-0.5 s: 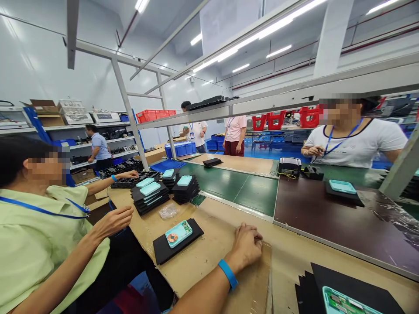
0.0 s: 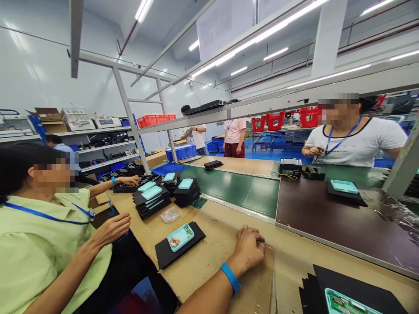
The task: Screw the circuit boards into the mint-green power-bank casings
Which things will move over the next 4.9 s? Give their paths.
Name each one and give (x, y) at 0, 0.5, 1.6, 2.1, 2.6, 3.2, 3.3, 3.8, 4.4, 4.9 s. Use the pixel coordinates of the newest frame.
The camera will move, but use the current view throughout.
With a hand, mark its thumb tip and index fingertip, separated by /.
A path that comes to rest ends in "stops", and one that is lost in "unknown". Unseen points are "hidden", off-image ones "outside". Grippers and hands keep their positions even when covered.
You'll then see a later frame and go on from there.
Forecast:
mint-green casing with circuit board on black foam sheet: (352, 304) (352, 304) outside outside (266, 267) (221, 234) (222, 236) (220, 231) outside outside
stack of black foam sheets and mint-green casings: (337, 296) (337, 296) outside outside (274, 303) (230, 269) (232, 274) (237, 265) stops
left hand: (266, 250)/(270, 246) (280, 262)/(281, 246) outside/(326, 303) (311, 305)/(297, 275) (258, 268)/(258, 251) (215, 236)/(221, 235) (216, 233)/(219, 234) (227, 234)/(221, 231) outside outside

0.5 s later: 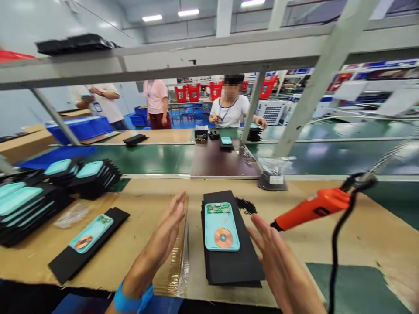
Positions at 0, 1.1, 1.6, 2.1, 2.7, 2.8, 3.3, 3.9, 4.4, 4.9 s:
mint-green casing with circuit board on black foam sheet: (221, 227) (223, 224) (213, 212) (176, 209) (139, 204) (141, 205) (135, 203) (225, 246) (231, 246) (229, 243)
stack of black foam sheets and mint-green casings: (229, 246) (228, 247) (218, 232) (180, 229) (149, 227) (151, 230) (151, 221) stops
left hand: (181, 201)/(185, 190) (203, 222)/(207, 209) (197, 216)/(195, 203) (166, 214)/(170, 201) (127, 209)/(138, 204) (125, 206)/(136, 204) (136, 202)/(135, 201) (230, 246)/(208, 217) (218, 228)/(218, 221) (226, 229)/(227, 227)
right hand: (275, 228)/(256, 216) (228, 211)/(221, 214) (217, 207)/(211, 203) (181, 199)/(173, 205) (159, 192)/(161, 196) (161, 196)/(168, 193) (156, 207)/(160, 191) (234, 249)/(233, 226) (244, 267)/(245, 242) (246, 275)/(241, 247)

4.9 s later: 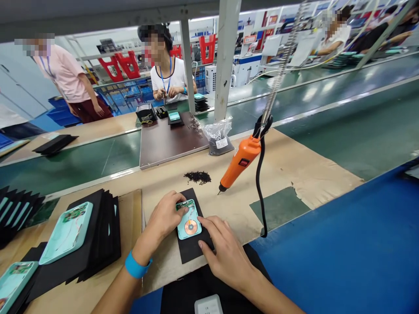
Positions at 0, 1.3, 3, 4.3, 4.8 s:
orange electric screwdriver: (240, 162) hidden (229, 160) (208, 158) (204, 157)
left hand: (184, 208)/(186, 204) (191, 172)/(191, 176) (174, 183)/(179, 189) (185, 203)/(186, 202) (185, 202)/(185, 203)

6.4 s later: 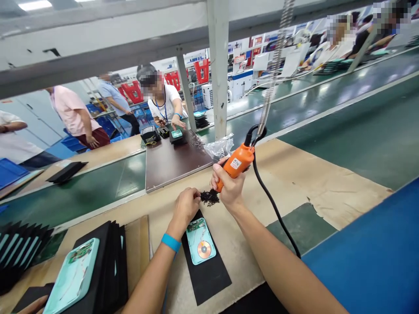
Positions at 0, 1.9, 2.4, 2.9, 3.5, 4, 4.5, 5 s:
orange electric screwdriver: (232, 167) hidden hidden hidden (211, 181) (202, 185) (197, 187) (193, 189)

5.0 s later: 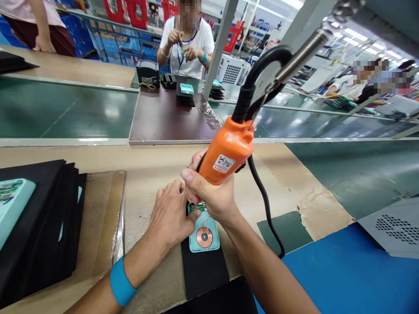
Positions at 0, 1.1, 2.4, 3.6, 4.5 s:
mint-green casing with circuit board on black foam sheet: (204, 228) (204, 228) (229, 250) (217, 256) (300, 180)
orange electric screwdriver: (221, 160) (277, 176) stops
left hand: (192, 209)/(195, 199) (191, 206)/(188, 199) (191, 179)/(190, 210) (202, 194)/(189, 209) (196, 190)/(186, 178)
right hand: (176, 175)/(197, 169) (236, 197)/(252, 192) (224, 227)/(214, 220) (220, 228)/(214, 200) (291, 171)/(296, 165)

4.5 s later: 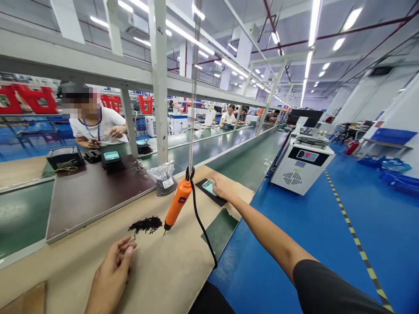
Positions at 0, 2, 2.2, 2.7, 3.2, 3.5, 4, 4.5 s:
mint-green casing with circuit board on black foam sheet: hidden outside (93, 299) (136, 292) (151, 280) (154, 272) stops
left hand: (136, 243)/(131, 238) outside (105, 303)/(108, 273) outside/(127, 267) (153, 306)/(140, 260) (143, 270)/(131, 241) (142, 228)/(145, 223) (141, 224)/(143, 225)
right hand: (208, 185)/(210, 179) (213, 189)/(217, 180) (212, 188)/(217, 179) (212, 188)/(218, 179) (220, 227)/(216, 230) (183, 285)/(170, 286) (174, 272)/(168, 267) (173, 280)/(166, 275)

